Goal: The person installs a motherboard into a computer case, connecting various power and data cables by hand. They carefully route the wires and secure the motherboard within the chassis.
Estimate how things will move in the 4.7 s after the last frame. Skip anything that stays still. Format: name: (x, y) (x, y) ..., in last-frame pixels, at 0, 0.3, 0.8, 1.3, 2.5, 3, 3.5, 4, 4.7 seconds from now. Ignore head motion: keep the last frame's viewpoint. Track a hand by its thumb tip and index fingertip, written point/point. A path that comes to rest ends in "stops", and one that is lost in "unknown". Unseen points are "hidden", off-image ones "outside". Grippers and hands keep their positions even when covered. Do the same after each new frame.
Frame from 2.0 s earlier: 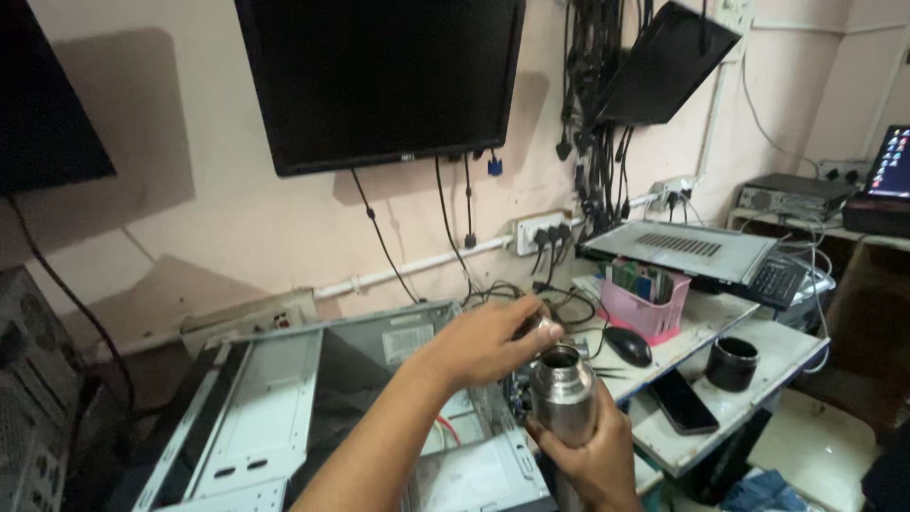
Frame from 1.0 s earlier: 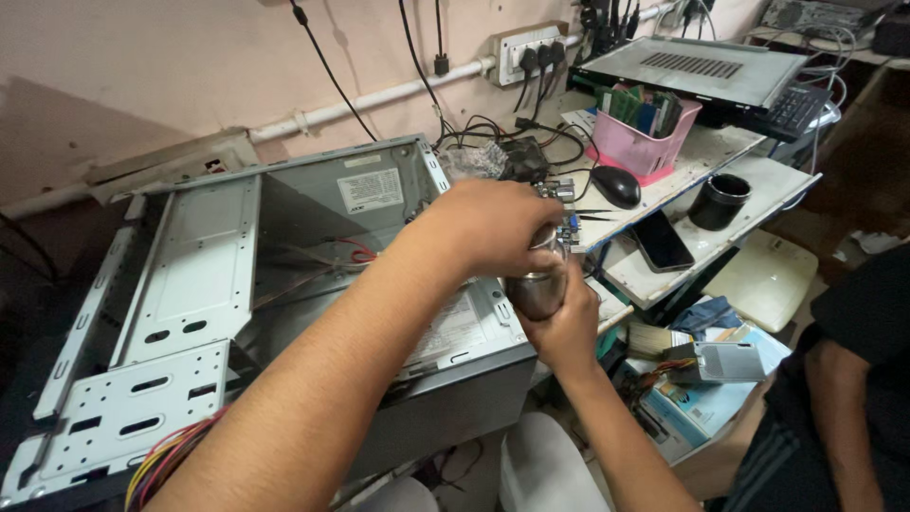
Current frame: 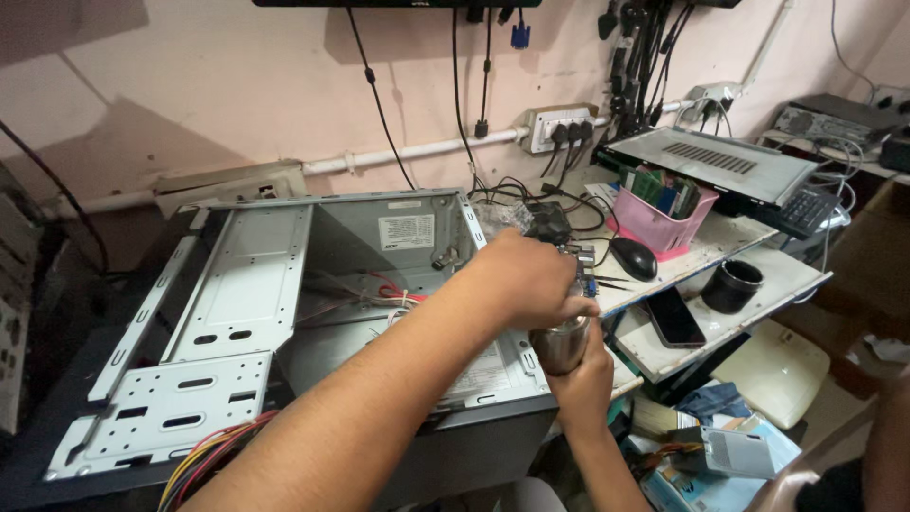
stainless steel bottle: (560, 344) (562, 339) (567, 346) (584, 357) (780, 248) (755, 282) (731, 291) stops
steel bottle cap: (573, 296) (570, 293) (581, 291) (602, 312) (811, 200) hidden hidden hidden hidden
motherboard with CPU fan: (582, 267) (582, 267) (582, 267) (582, 267) (582, 267) (582, 267) (582, 267) (535, 275) (350, 145)
bunch of red and grey case cables: (384, 296) (384, 296) (384, 296) (384, 296) (384, 296) (384, 296) (384, 296) (384, 296) (415, 291)
left hand: (589, 314)/(552, 289) (566, 328)/(611, 273) (603, 319)/(599, 266) (610, 341)/(598, 301) (585, 339)/(559, 312) (592, 312)/(579, 289) (472, 133)/(466, 120) (353, 240)/(342, 224) (397, 302)/(391, 277)
right hand: (531, 347)/(576, 305) (533, 344)/(568, 316) (538, 348)/(581, 310) (538, 372)/(581, 332) (736, 277)/(802, 270) (728, 289)/(755, 283) (538, 284)/(558, 247) (530, 302)/(546, 256) (478, 232)/(507, 155)

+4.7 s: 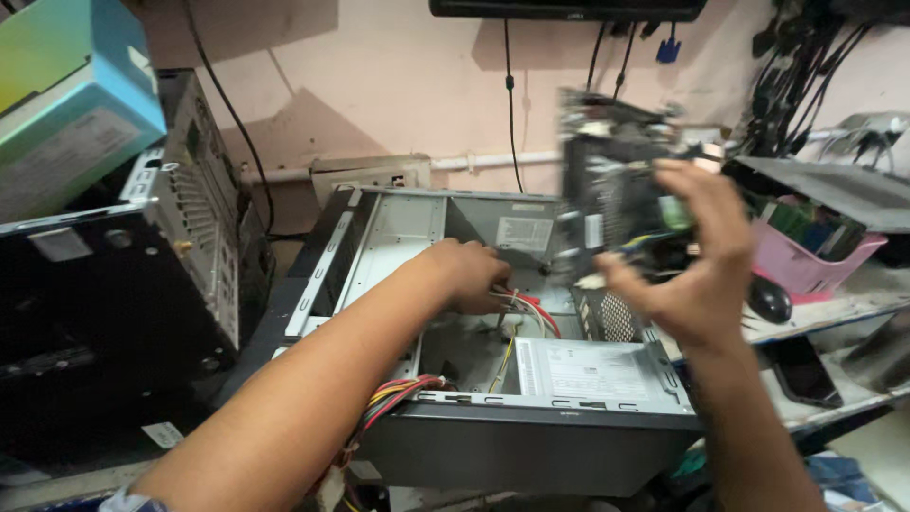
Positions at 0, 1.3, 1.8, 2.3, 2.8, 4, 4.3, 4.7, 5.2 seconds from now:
motherboard with CPU fan: (636, 196) (575, 256) (579, 257) (621, 241) (616, 249) (622, 256) (617, 256) (597, 254) (587, 253)
bunch of red and grey case cables: (523, 304) (525, 301) (502, 240) (515, 208) (497, 189) (476, 170) (453, 198) (436, 294) (475, 267)
left hand: (504, 312)/(498, 286) (498, 316)/(502, 301) (485, 249)/(502, 237) (488, 213)/(497, 194) (479, 190)/(484, 174) (463, 169)/(473, 175) (442, 141)/(455, 195) (496, 272)/(452, 246) (502, 248)/(497, 235)
right hand: (617, 262)/(664, 190) (565, 282)/(598, 223) (563, 303)/(592, 225) (584, 284)/(629, 216) (574, 288)/(613, 224) (567, 293)/(607, 228) (567, 283)/(606, 227) (567, 288)/(604, 232) (568, 303)/(597, 232)

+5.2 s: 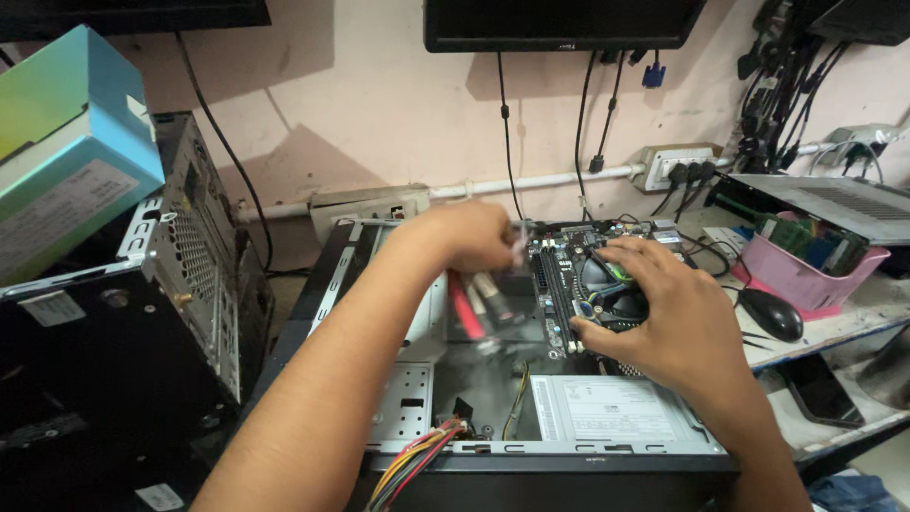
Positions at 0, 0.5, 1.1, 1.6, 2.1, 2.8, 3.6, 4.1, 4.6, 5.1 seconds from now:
motherboard with CPU fan: (606, 287) (605, 290) (608, 290) (615, 294) (615, 296) stops
bunch of red and grey case cables: (476, 292) (494, 280) (486, 276) (497, 263) (494, 261) (496, 265) (490, 252) (487, 256) stops
left hand: (504, 271)/(497, 257) (529, 214)/(523, 231) (533, 213)/(525, 229) (537, 227)/(543, 221) (539, 227)/(535, 221) (535, 232)/(538, 224) (520, 189)/(534, 205) (538, 214)/(528, 208) (523, 211)/(532, 206) (518, 218)/(532, 219)
right hand: (577, 326)/(601, 251) (579, 329)/(607, 256) (583, 337)/(617, 258) (586, 341)/(620, 263) stops

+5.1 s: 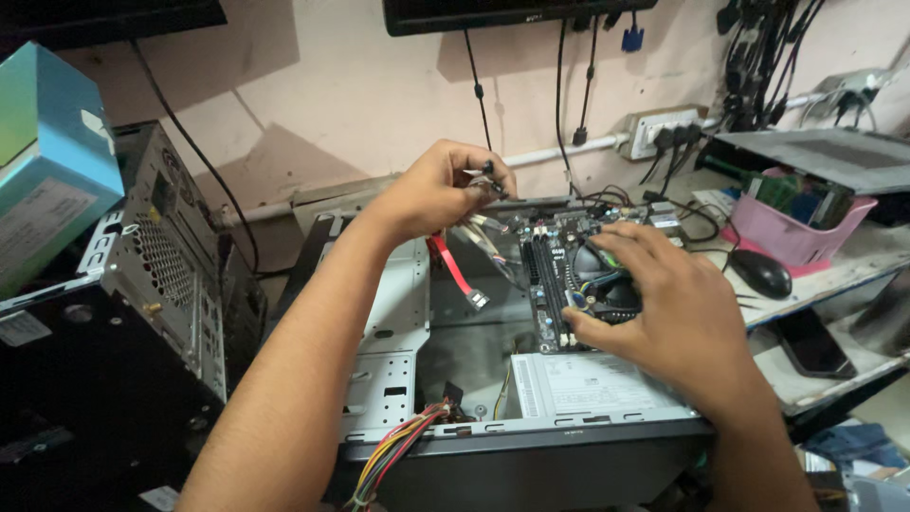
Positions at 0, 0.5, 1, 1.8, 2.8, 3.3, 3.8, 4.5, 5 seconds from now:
motherboard with CPU fan: (599, 277) (607, 282) (610, 277) (604, 281) (617, 278) (617, 278) (617, 278) (617, 278) (608, 274)
bunch of red and grey case cables: (466, 242) (471, 245) (476, 245) (478, 259) (475, 260) (475, 263) (478, 267) (479, 278) (478, 270)
left hand: (497, 198)/(510, 198) (516, 198)/(521, 202) (524, 195)/(521, 199) (514, 208)/(518, 198) (515, 216)/(522, 197) (515, 218)/(526, 201) (518, 222)/(528, 208) (523, 231)/(519, 208) (512, 216)/(529, 197)
right hand: (573, 320)/(600, 236) (564, 325)/(599, 234) (583, 317)/(616, 228) (564, 318)/(600, 234) (652, 482)/(665, 402) outside/(651, 423) (637, 507)/(653, 412) (607, 330)/(657, 252) (582, 301)/(616, 229)

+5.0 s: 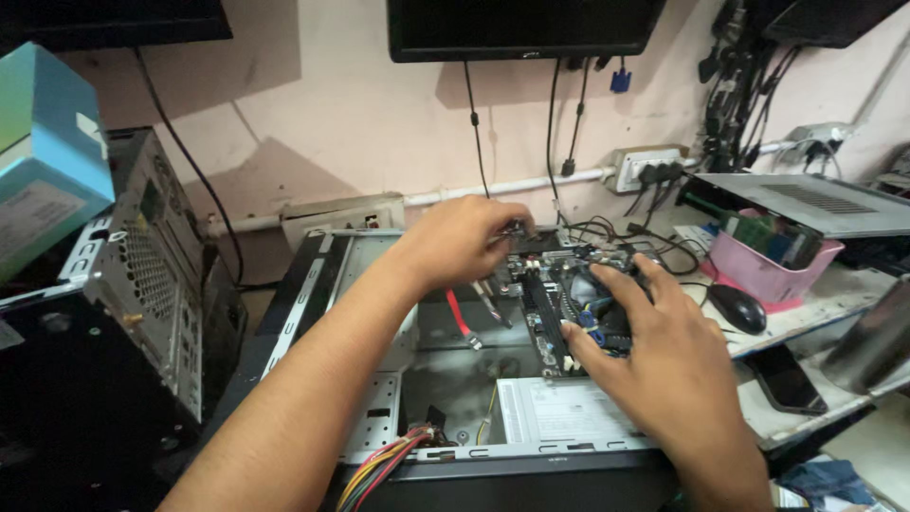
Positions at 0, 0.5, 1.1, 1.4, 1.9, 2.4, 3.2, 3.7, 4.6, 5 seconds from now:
motherboard with CPU fan: (597, 307) (602, 309) (618, 353) (631, 352) (668, 345) (675, 342) (679, 339) (676, 344) (676, 340) (640, 350)
bunch of red and grey case cables: (471, 297) (467, 297) (465, 296) (465, 290) (435, 299) (446, 296) (468, 291) (474, 281) (471, 281) (462, 285)
left hand: (506, 246)/(524, 229) (528, 245)/(515, 241) (520, 235)/(520, 223) (518, 222)/(527, 214) (512, 284)/(513, 277) (512, 288)/(513, 282) (536, 225)/(516, 258) (535, 184)/(537, 189) (537, 211)/(547, 212) (534, 213)/(550, 205)
right hand: (571, 333)/(606, 265) (573, 331)/(610, 256) (606, 382)/(624, 323) (625, 391)/(658, 349) (647, 419)/(680, 408) (685, 405)/(746, 386) (652, 409)/(702, 404) (650, 411)/(696, 409) (688, 401)/(732, 360) (623, 395)/(655, 358)

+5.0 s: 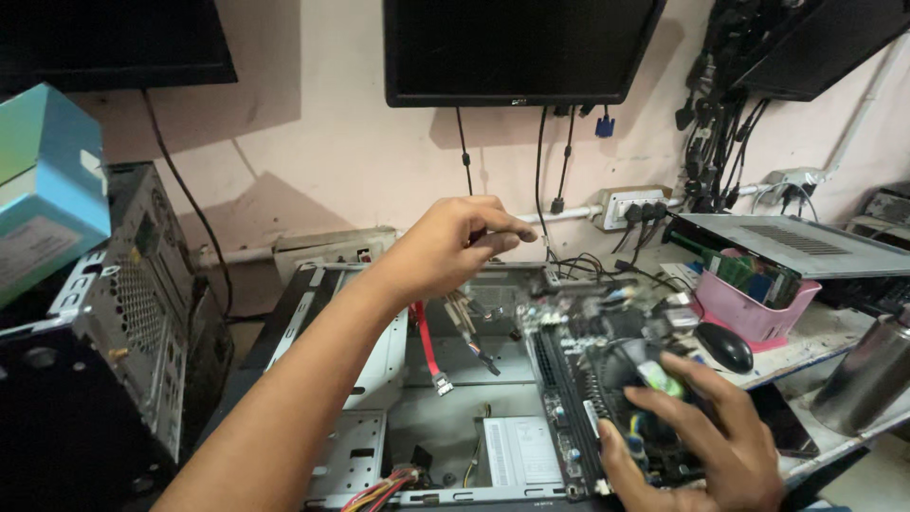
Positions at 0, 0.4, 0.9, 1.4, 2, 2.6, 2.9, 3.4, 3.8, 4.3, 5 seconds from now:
motherboard with CPU fan: (621, 381) (611, 391) (603, 387) (599, 391) (603, 398) (601, 391) (617, 424) (652, 470) outside outside outside
bunch of red and grey case cables: (445, 316) (442, 332) (440, 339) (411, 374) (418, 377) (465, 386) stops
open grey computer case: (448, 388) (448, 388) (448, 388) (448, 388) (448, 388) (448, 388) (431, 385) (437, 419) (441, 479) (433, 501) (429, 495)
left hand: (517, 245)/(532, 238) (513, 284)/(538, 272) (508, 293)/(521, 287) (480, 336)/(481, 341) (516, 347)/(481, 350) (529, 316)/(498, 318) (495, 322)/(482, 300) (455, 342)/(471, 328) (471, 378)/(466, 376) (467, 372)/(464, 366) (484, 399)/(467, 385)
right hand: (605, 427)/(635, 390) (599, 418)/(620, 374) (589, 447)/(625, 371) (590, 443)/(618, 377) (601, 446)/(617, 383) (608, 446)/(624, 388) (615, 497)/(639, 433) outside/(677, 495) outside outside outside

